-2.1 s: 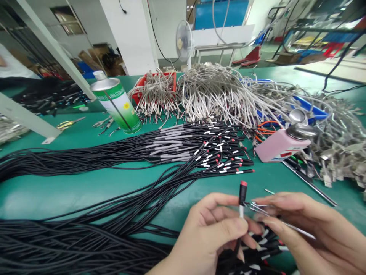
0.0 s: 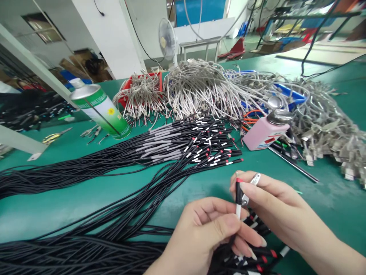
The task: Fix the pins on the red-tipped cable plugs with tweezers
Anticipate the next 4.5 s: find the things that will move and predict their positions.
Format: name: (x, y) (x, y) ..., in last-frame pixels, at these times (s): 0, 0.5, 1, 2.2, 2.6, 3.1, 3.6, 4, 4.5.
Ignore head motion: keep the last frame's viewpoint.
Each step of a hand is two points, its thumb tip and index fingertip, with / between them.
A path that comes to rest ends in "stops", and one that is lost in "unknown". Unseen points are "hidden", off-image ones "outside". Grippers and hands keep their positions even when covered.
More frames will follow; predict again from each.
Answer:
metal clipper-style tweezers: (250, 190) (299, 157) (284, 176) (283, 213) (270, 196) (269, 169) hidden hidden hidden
thin green swab stick: (299, 192) (299, 192) (267, 174) (243, 199) (244, 201) (250, 167) (256, 169) stops
black cable with red-tipped plug: (238, 199) (230, 188) (224, 182) (228, 185) (228, 184) hidden hidden hidden hidden
bunch of black red-tipped cables: (188, 154) (188, 154) (188, 154) (188, 154) (188, 154) (188, 154) (191, 154) (211, 155) (164, 157)
left hand: (246, 215)/(249, 218) (238, 210)/(232, 207) (235, 212)/(226, 209) (233, 213)/(229, 212) (229, 207)/(237, 212) (227, 216)/(231, 211) (199, 174)/(197, 167) (219, 166)/(214, 167) (183, 168)/(182, 171)
right hand: (241, 185)/(233, 189) (278, 162)/(265, 165) (272, 175)/(275, 181) (252, 206)/(242, 198) (248, 204)/(240, 200) (255, 169)/(252, 170) (261, 158)/(254, 160) (281, 150)/(270, 152) (254, 162)/(249, 170)

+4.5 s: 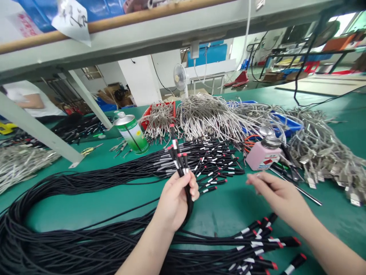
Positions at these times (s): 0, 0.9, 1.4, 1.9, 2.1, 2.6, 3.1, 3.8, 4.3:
metal clipper-style tweezers: hidden hidden hidden (225, 168) (225, 183) (227, 178) (237, 184) (226, 198) (225, 198)
bunch of black red-tipped cables: (181, 167) (78, 166) (134, 168) (184, 183) (197, 186) stops
left hand: (193, 175)/(193, 178) (84, 180)/(78, 180) (142, 176)/(143, 175) (200, 196)/(204, 195) (212, 201)/(214, 204) (214, 204)/(214, 202) (214, 206)/(210, 194) (214, 204)/(211, 194) (216, 205)/(212, 198)
right hand: (249, 178)/(248, 185) (202, 179)/(201, 176) (216, 182)/(221, 183) (216, 177)/(215, 184) (213, 188)/(214, 196) (217, 183)/(216, 192) (232, 180)/(225, 171) (224, 204)/(227, 184) (223, 202)/(228, 194)

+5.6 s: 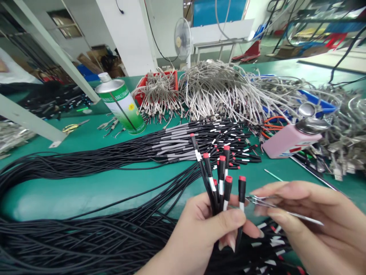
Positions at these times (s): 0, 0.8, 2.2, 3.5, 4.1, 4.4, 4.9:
metal clipper-style tweezers: (273, 206) (273, 191) (261, 212) (289, 202) (264, 195) (260, 203) (271, 199)
bunch of black red-tipped cables: (218, 185) (211, 178) (216, 182) (219, 180) (203, 178) (200, 178) (198, 186)
left hand: (248, 209)/(247, 210) (235, 199)/(232, 206) (247, 215)/(237, 203) (233, 198)/(241, 200) (224, 194)/(222, 202) (227, 194)/(228, 199) (240, 206)/(231, 202)
right hand: (266, 207)/(278, 196) (259, 189)/(249, 200) (255, 220)/(267, 208) (277, 201)/(295, 177) (247, 201)/(245, 217) (239, 209)/(246, 227) (264, 198)/(245, 180)

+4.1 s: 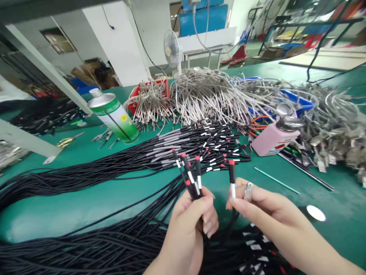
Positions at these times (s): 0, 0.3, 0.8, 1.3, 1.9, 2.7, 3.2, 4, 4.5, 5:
metal clipper-style tweezers: (248, 193) (244, 201) (252, 196) (249, 210) (249, 209) (248, 211) (266, 196) (258, 186) (276, 197) (253, 209)
bunch of black red-tipped cables: (193, 182) (190, 182) (188, 190) (193, 189) (198, 190) (196, 191) (206, 186) (212, 188) (207, 187) (204, 186)
left hand: (212, 195)/(211, 203) (215, 195)/(216, 200) (225, 205)/(218, 203) (230, 213)/(219, 209) (233, 214)/(219, 206) (229, 209)/(231, 215) (220, 199)/(227, 199) (242, 217)/(232, 213) (233, 211)/(228, 202) (233, 213)/(227, 200)
right hand: (232, 200)/(232, 216) (225, 209)/(234, 226) (247, 196)/(230, 181) (247, 217)/(250, 192) (247, 215)/(251, 196) (247, 217)/(249, 197) (255, 195)/(255, 177) (243, 189)/(237, 190) (261, 210)/(269, 175) (252, 221)/(255, 193)

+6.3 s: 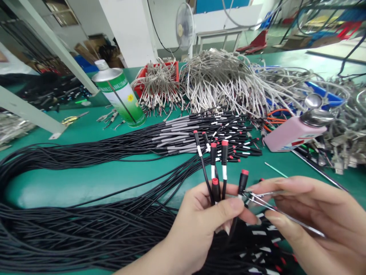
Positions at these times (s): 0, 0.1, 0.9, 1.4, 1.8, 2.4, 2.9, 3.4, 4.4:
metal clipper-style tweezers: (272, 205) (270, 202) (286, 180) (293, 179) (263, 179) (270, 196) (262, 203) (275, 201) (277, 208)
bunch of black red-tipped cables: (216, 173) (214, 174) (219, 178) (222, 177) (219, 177) (205, 174) (199, 174) (202, 175) (205, 175)
left hand: (244, 198)/(239, 194) (244, 197)/(239, 194) (256, 209)/(245, 204) (250, 201)/(246, 201) (253, 208)/(245, 202) (232, 189)/(236, 194) (242, 195)/(239, 192) (245, 198)/(242, 196) (253, 206)/(253, 207)
right hand: (268, 212)/(283, 190) (267, 210)/(279, 193) (265, 182)/(257, 187) (268, 182)/(262, 190) (250, 188)/(241, 189) (245, 201)/(253, 215) (238, 210)/(236, 218) (269, 207)/(278, 178) (275, 213)/(282, 193)

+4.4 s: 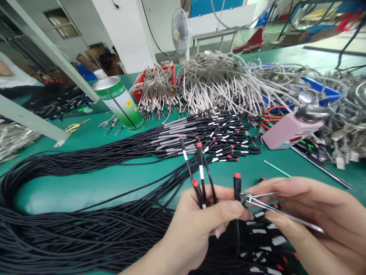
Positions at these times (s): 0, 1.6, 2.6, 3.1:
metal clipper-style tweezers: (269, 205) (276, 181) (254, 219) (277, 198)
bunch of black red-tipped cables: (200, 176) (219, 184) (199, 177) (204, 178)
left hand: (246, 204)/(246, 205) (247, 204)/(265, 221) (233, 193)/(231, 188) (242, 202)/(226, 192)
right hand: (268, 210)/(273, 190) (257, 187)/(249, 192) (239, 222)/(238, 225) (269, 198)/(278, 172)

